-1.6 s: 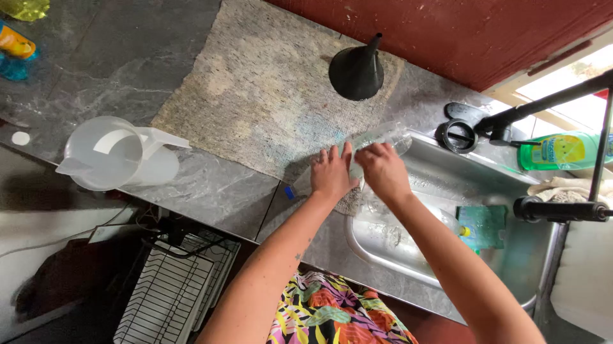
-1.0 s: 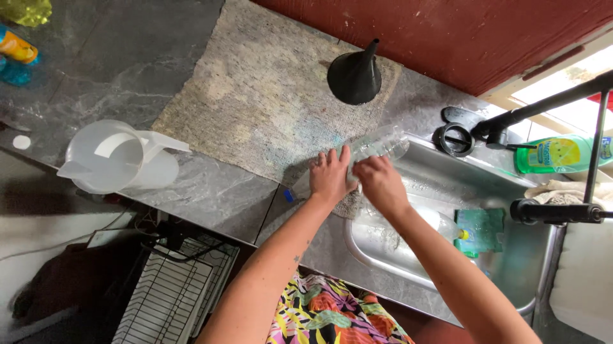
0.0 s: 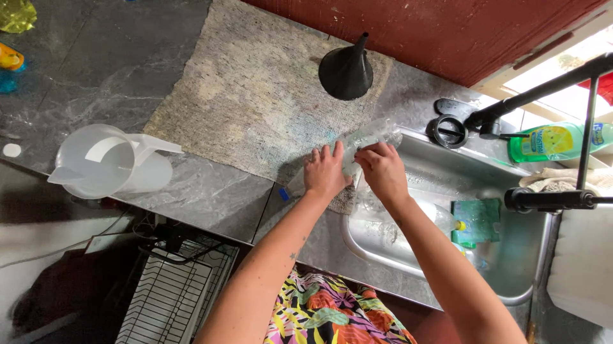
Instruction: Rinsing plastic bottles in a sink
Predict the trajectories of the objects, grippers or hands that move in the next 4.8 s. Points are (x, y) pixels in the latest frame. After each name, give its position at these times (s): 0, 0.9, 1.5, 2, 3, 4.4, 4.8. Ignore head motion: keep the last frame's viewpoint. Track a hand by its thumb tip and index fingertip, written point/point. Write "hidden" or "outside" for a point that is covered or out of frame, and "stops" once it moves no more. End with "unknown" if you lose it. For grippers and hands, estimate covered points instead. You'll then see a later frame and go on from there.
steel wool scrubber: hidden hidden (393, 154) (366, 164) (362, 162) hidden hidden
right hand: (357, 156)/(357, 156) (354, 158)/(355, 156) (380, 149)/(382, 143) (359, 164)/(356, 159) (354, 160)/(354, 156) (353, 152)/(354, 157) (352, 156)/(351, 160)

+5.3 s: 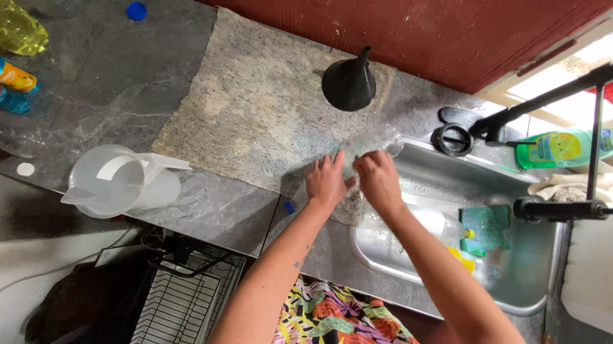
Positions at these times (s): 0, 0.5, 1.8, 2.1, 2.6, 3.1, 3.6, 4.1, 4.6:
right hand: (354, 165)/(356, 168) (353, 166)/(356, 169) (366, 171)/(368, 171) (355, 171)/(353, 174) (356, 166)/(358, 169) (353, 170)/(355, 171) (357, 166)/(358, 170) (353, 166)/(356, 170) (356, 170)/(360, 173)

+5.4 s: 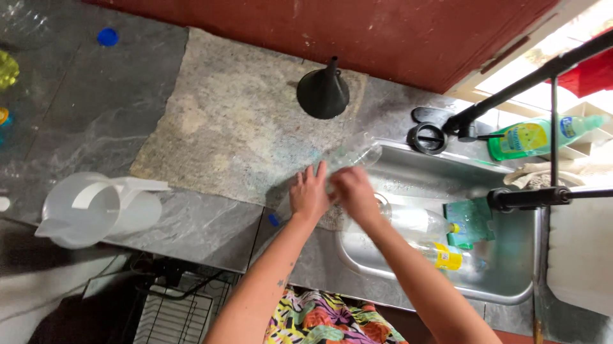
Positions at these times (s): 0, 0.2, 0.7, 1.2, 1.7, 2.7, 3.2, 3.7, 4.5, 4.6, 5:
left hand: (332, 191)/(322, 163) (338, 194)/(322, 164) (338, 202)/(320, 164) (328, 215)/(315, 174) (329, 219)/(317, 182) (329, 203)/(314, 167) (326, 203)/(314, 167) (328, 205)/(313, 167) (330, 194)/(316, 167) stops
right hand: (332, 182)/(332, 180) (371, 149)/(371, 147) (333, 182)/(336, 187) (347, 160)/(347, 163) (362, 151)/(363, 146) (336, 178)/(334, 177) (324, 190)/(323, 196) (330, 186)/(327, 187) (331, 191)/(329, 186) (335, 185)/(335, 182) (334, 184)/(335, 182)

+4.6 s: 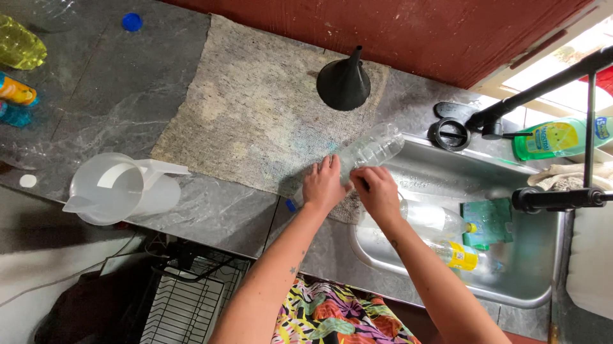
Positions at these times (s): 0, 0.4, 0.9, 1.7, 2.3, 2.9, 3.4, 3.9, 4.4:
steel wool scrubber: (363, 183) (364, 182) (355, 183) (360, 180) (360, 172) (355, 172) (367, 161) (348, 176) hidden
right hand: (353, 177)/(353, 174) (351, 176)/(353, 174) (344, 179)/(344, 176) (351, 176)/(351, 175) (350, 169)/(350, 166) (348, 175)/(350, 169) (358, 165)/(361, 151) (341, 177)/(342, 178) (344, 179)/(345, 181)

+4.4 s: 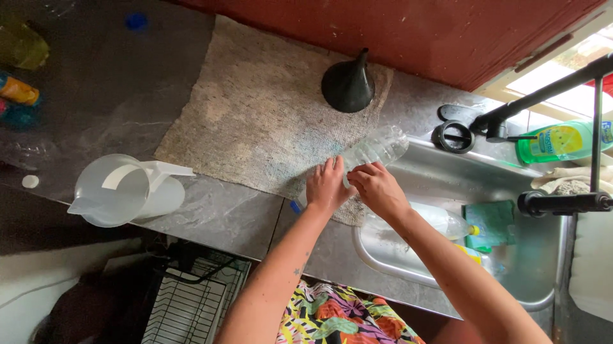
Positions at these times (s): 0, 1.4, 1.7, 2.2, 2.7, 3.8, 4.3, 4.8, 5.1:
steel wool scrubber: hidden hidden hidden hidden (402, 210) (350, 192) (362, 201) (360, 195) (361, 193)
right hand: (350, 181)/(350, 183) (356, 182)/(356, 187) (357, 183)/(356, 187) (351, 182)/(354, 186) (407, 191)/(397, 195) (341, 185)/(340, 182) (350, 194)/(350, 192) (350, 187)/(348, 186) (351, 186)/(351, 187)

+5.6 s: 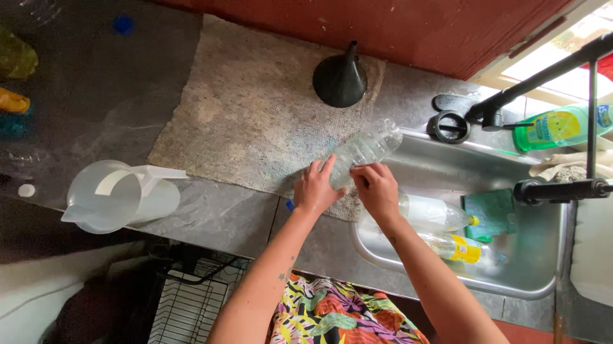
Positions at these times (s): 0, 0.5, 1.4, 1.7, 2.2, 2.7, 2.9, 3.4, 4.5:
steel wool scrubber: (364, 180) (397, 172) (351, 180) (360, 177) (361, 178) (359, 177) (358, 177) (356, 179) (365, 171)
left hand: (343, 193)/(334, 156) (354, 189)/(334, 155) (342, 178)/(338, 147) (347, 187)/(337, 148) (348, 181)/(338, 148) (347, 181)/(337, 148) (347, 183)/(336, 149) (344, 183)/(337, 148) (350, 185)/(335, 147)
right hand: (354, 173)/(353, 173) (401, 155)/(401, 154) (351, 182)/(346, 179) (352, 177)/(356, 168) (352, 179)/(356, 174) (352, 180)/(355, 174) (352, 179)/(356, 173) (348, 181)/(353, 175) (357, 172)/(360, 168)

